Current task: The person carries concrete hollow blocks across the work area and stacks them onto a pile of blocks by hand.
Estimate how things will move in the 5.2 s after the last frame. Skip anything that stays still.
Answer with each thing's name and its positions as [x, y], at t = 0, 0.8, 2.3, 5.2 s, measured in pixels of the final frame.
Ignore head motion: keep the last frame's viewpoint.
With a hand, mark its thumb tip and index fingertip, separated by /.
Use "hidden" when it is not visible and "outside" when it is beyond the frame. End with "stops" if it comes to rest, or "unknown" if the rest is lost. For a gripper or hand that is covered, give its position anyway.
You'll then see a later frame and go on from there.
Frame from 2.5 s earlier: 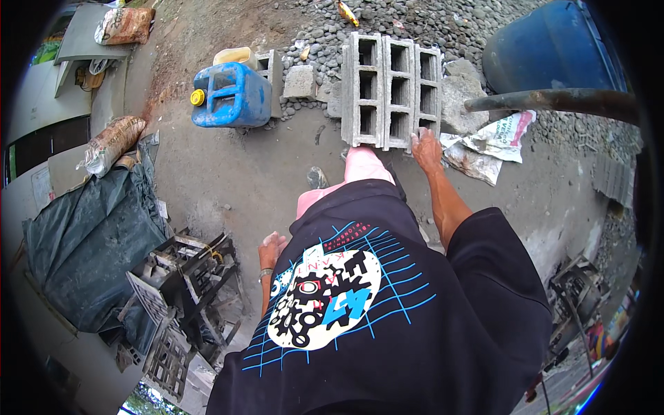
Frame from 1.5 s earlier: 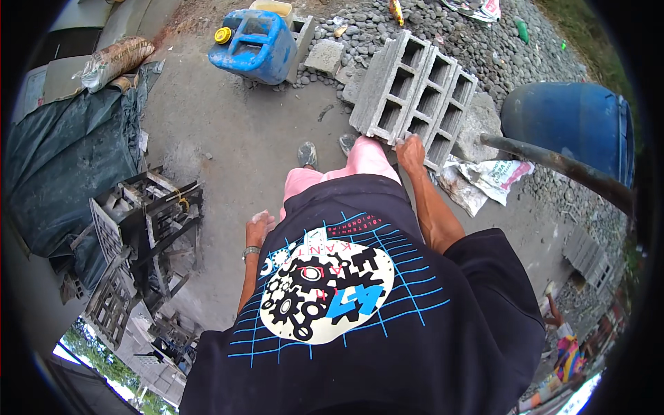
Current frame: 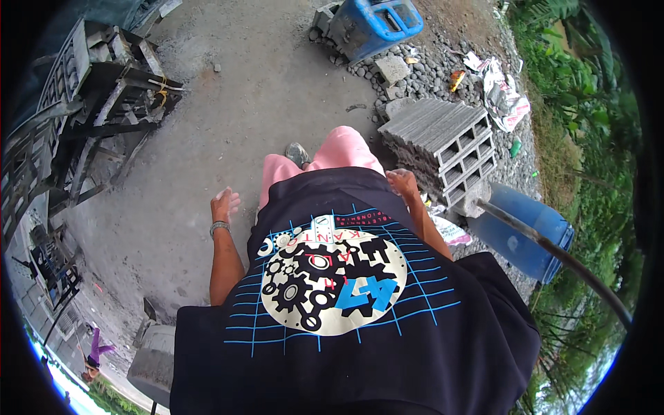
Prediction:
left hand: [229, 188]/[230, 189] [199, 215]/[203, 215] [218, 115]/[218, 119] [326, 75]/[319, 80]
right hand: [388, 173]/[389, 176] [302, 126]/[306, 132] [548, 281]/[540, 289] [582, 265]/[578, 272]

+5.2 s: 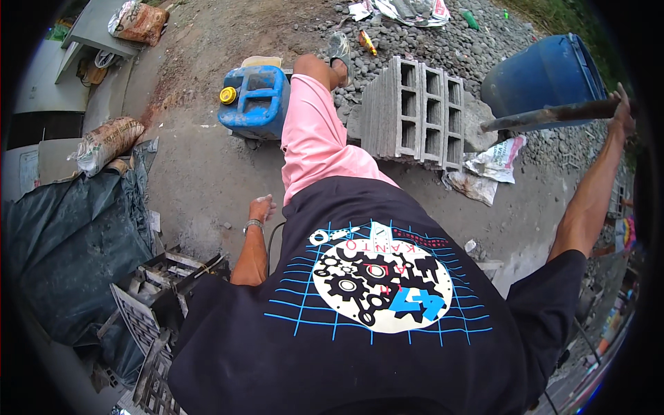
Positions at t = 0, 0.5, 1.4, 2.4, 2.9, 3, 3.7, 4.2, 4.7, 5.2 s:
left hand: [271, 194]/[272, 199] [270, 209]/[273, 212] [273, 283]/[276, 283] [295, 335]/[300, 331] [320, 355]/[323, 349] [329, 357]/[330, 352] [254, 411]/[252, 401] outside outside outside

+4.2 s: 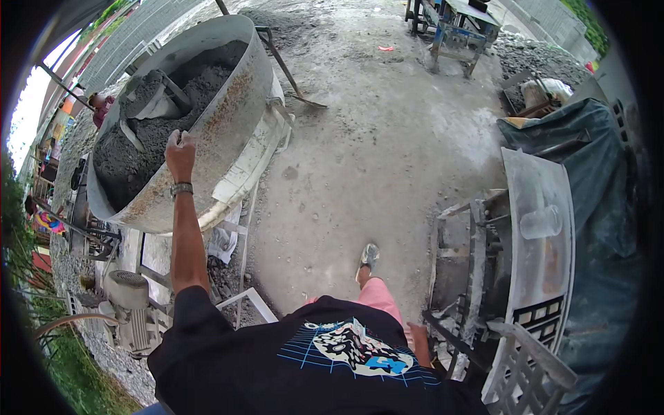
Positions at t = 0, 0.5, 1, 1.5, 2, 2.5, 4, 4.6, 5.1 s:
left hand: [190, 134]/[184, 133] [214, 135]/[197, 137] [206, 137]/[185, 130] [201, 138]/[181, 135] [280, 129]/[275, 132] [388, 108]/[386, 113] [491, 54]/[489, 57] [510, 51]/[507, 54] [503, 43]/[501, 45]
right hand: [409, 324]/[409, 327] [454, 265]/[452, 268] [423, 278]/[422, 280] [441, 252]/[438, 257] [451, 208]/[449, 215] [479, 148]/[476, 154] [524, 103]/[522, 106] [546, 90]/[544, 94] [537, 83]/[537, 85]

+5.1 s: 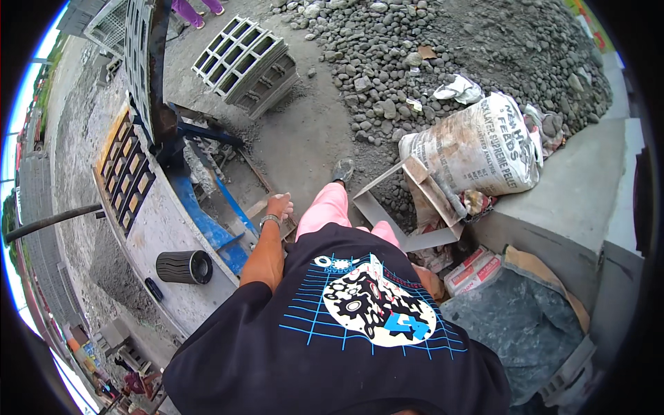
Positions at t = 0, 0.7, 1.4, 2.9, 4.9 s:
left hand: [288, 192]/[289, 196] [283, 77]/[283, 84] [267, 26]/[269, 32] outside outside
right hand: [410, 262]/[409, 262] [404, 137]/[402, 143] [383, 16]/[384, 22] outside outside

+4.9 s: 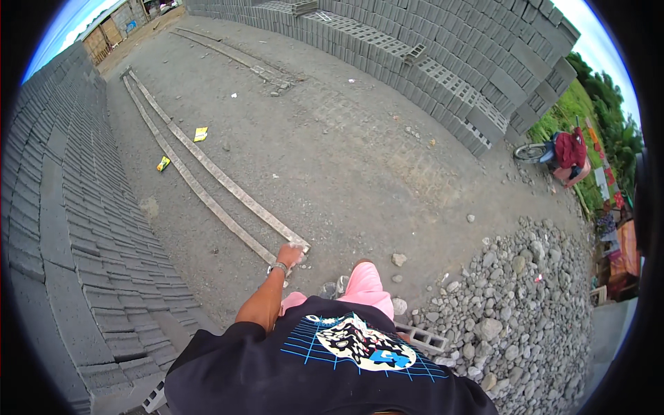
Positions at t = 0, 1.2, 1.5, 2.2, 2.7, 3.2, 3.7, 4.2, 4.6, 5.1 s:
left hand: [300, 248]/[301, 251] [295, 121]/[295, 126] [302, 57]/[302, 62] [294, 48]/[296, 50] [281, 29]/[283, 31] [283, 14]/[284, 18] [288, 14]/[291, 20] [289, 14]/[291, 20] [288, 15]/[291, 16] [298, 17]/[298, 23]
right hand: [389, 334]/[390, 333] [378, 103]/[380, 108] [374, 92]/[376, 96] [346, 27]/[347, 30] [324, 17]/[326, 20] [323, 1]/[324, 5] [315, 6]/[316, 12] [314, 8]/[315, 13] [312, 7]/[312, 9] [291, 8]/[292, 11]

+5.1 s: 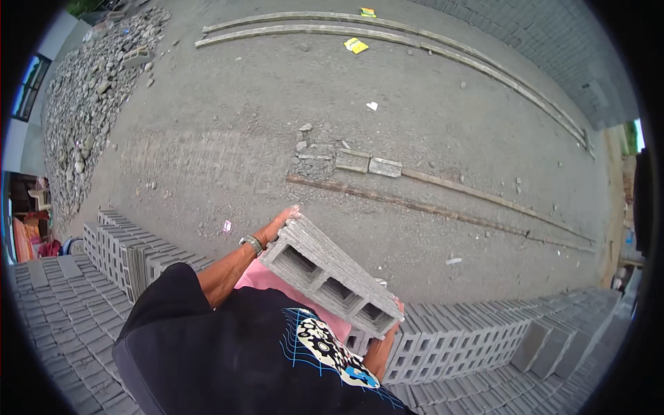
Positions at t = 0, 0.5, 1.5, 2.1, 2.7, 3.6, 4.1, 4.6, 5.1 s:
gray three-hole concrete block: [331, 276] [193, 159] [131, 42] [147, 7] outside outside outside outside outside
left hand: [291, 211]/[300, 214] [148, 161]/[160, 165] [111, 69]/[114, 67] [128, 30]/[133, 27] outside outside outside outside outside
right hand: [397, 297]/[385, 290] [266, 117]/[258, 127] [161, 15]/[159, 20] outside outside outside outside outside outside

